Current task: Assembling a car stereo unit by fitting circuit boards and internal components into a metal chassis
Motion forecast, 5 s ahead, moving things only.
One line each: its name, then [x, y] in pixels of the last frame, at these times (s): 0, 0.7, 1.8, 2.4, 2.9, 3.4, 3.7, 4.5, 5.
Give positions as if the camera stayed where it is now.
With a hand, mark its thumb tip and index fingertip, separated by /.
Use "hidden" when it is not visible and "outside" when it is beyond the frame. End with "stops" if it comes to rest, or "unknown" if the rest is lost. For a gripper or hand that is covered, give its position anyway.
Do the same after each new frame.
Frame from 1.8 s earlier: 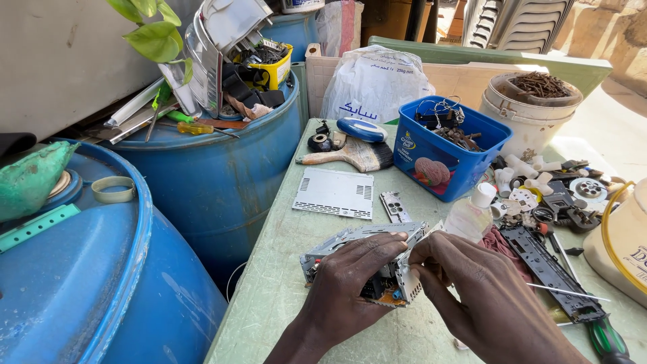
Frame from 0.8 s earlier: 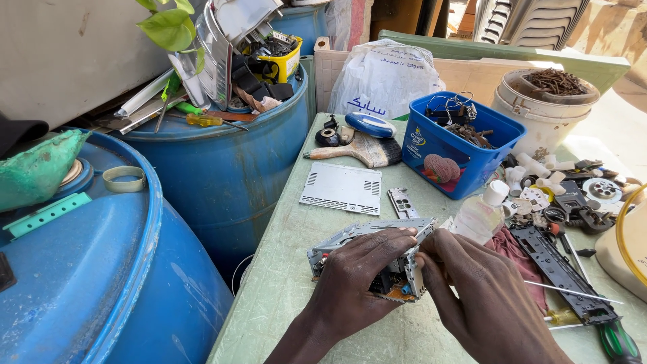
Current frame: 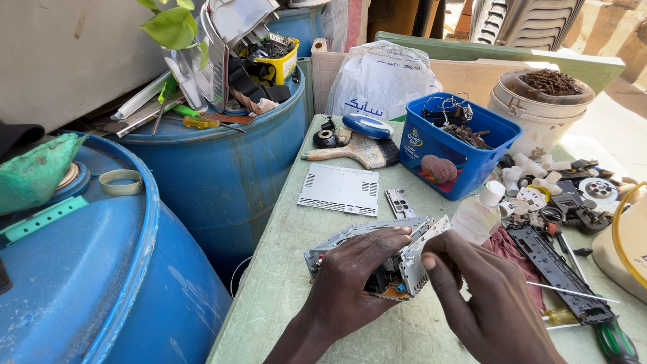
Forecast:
metal car stereo chassis: [370, 259] [369, 261] [382, 249] [415, 238] [411, 285] [365, 306] [362, 309] [368, 251] [368, 248]
left hand: [413, 285]/[412, 238] [413, 285]/[415, 240] [412, 269]/[401, 222] [432, 295]/[419, 205] [413, 359]/[434, 240] [415, 339]/[436, 294] [411, 323]/[434, 285] [386, 265]/[387, 202] [401, 257]/[399, 196]
right hand: [425, 258]/[430, 273] [415, 261]/[419, 269] [416, 294]/[426, 244] [457, 246]/[451, 211] [437, 224]/[422, 228] [350, 231]/[335, 231] [375, 194]/[361, 196] [401, 299]/[406, 233] [483, 281]/[474, 270]

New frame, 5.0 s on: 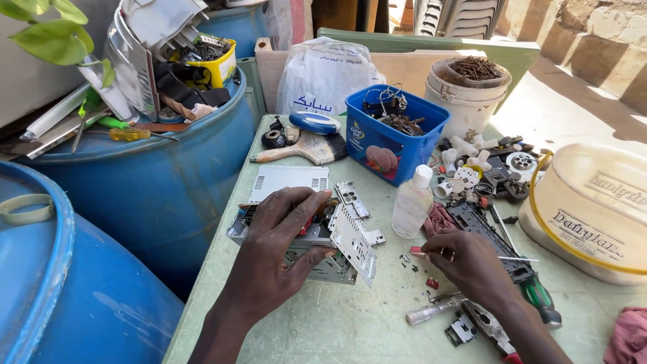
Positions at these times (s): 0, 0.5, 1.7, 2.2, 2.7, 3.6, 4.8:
metal car stereo chassis: [301, 243] [300, 237] [296, 233] [299, 229] [301, 237] [299, 242] [300, 245]
tiny metal screw: hidden hidden hidden [408, 264] [352, 236] [352, 245] [354, 244]
left hand: [334, 246]/[326, 188] [332, 242]/[321, 186] [319, 233]/[303, 176] [301, 221]/[287, 167] [337, 241]/[329, 186] [342, 250]/[339, 196] [347, 251]/[342, 197]
right hand: [427, 258]/[419, 250] [416, 261]/[405, 255] [412, 262]/[417, 265] [409, 263]/[400, 261] [360, 239]/[347, 229] [352, 251]/[353, 244] [357, 249]/[355, 249]

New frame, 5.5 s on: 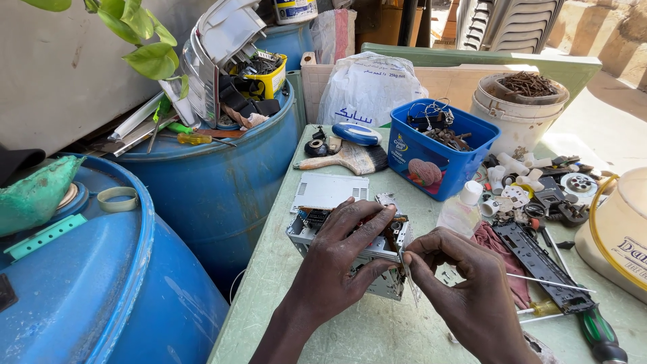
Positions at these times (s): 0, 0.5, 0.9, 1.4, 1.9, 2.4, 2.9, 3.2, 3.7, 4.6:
metal car stereo chassis: [350, 250] [350, 251] [350, 250] [351, 251] [352, 250] [366, 256] [370, 259] [369, 265] [373, 272] [373, 262]
long red-handled screwdriver: [529, 279] [529, 279] [529, 279] [529, 279] [529, 279] [529, 279] [505, 273] [498, 259] [611, 351] [569, 347]
left hand: [395, 258]/[395, 206] [396, 258]/[394, 206] [397, 257]/[395, 206] [398, 259]/[398, 209] [402, 264]/[401, 212] [414, 287]/[425, 236] [424, 293]/[432, 238] [421, 293]/[433, 239] [429, 312]/[447, 250] [440, 291]/[450, 238]
right hand: [404, 258]/[405, 262] [421, 248]/[416, 264] [412, 253]/[420, 269] [410, 261]/[414, 265] [414, 258]/[420, 271] [553, 326]/[541, 319] [489, 275]/[482, 257] [494, 253]/[486, 252] outside/[636, 356] [572, 348]/[558, 330]

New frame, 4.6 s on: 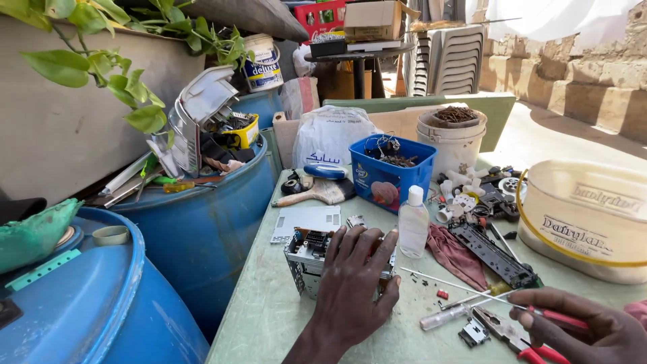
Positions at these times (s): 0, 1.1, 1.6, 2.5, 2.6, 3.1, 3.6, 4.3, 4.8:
right hand: [519, 317]/[507, 305] [518, 332]/[504, 310] [518, 330]/[502, 308] [530, 322]/[532, 299] [533, 316]/[533, 296] [523, 313]/[525, 292] [528, 288]/[541, 326] [524, 308]/[522, 300] [530, 309]/[531, 306]

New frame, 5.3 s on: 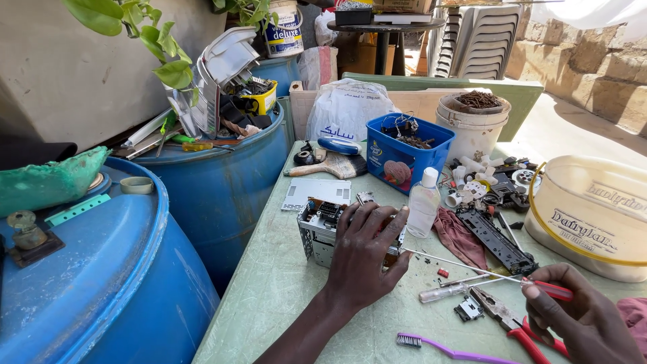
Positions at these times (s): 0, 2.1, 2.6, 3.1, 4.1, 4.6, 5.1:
metal car stereo chassis: [349, 237] [345, 223] stops
long red-handled screwdriver: [487, 272] hidden hidden [504, 316] [498, 301] [504, 309] [509, 312]
left hand: [410, 252]/[407, 209] [394, 252]/[371, 181] [393, 252]/[372, 180] [393, 252]/[374, 181] [390, 257]/[377, 186] stops

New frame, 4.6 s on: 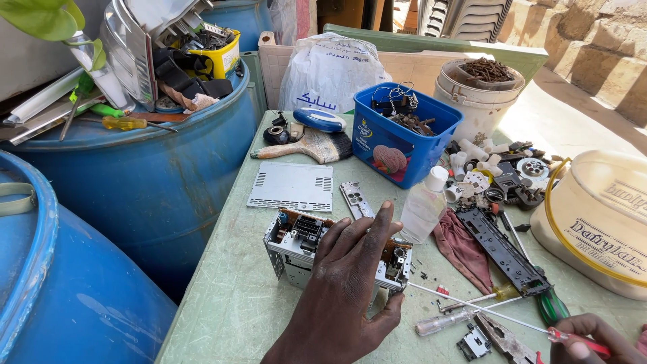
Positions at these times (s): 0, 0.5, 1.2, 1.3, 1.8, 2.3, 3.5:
right hand: [566, 342]/[554, 336] [580, 333]/[573, 327] [582, 327]/[570, 353] [571, 334]/[574, 349] [572, 329]/[565, 347] [572, 325]/[557, 339] [562, 337]/[558, 320]

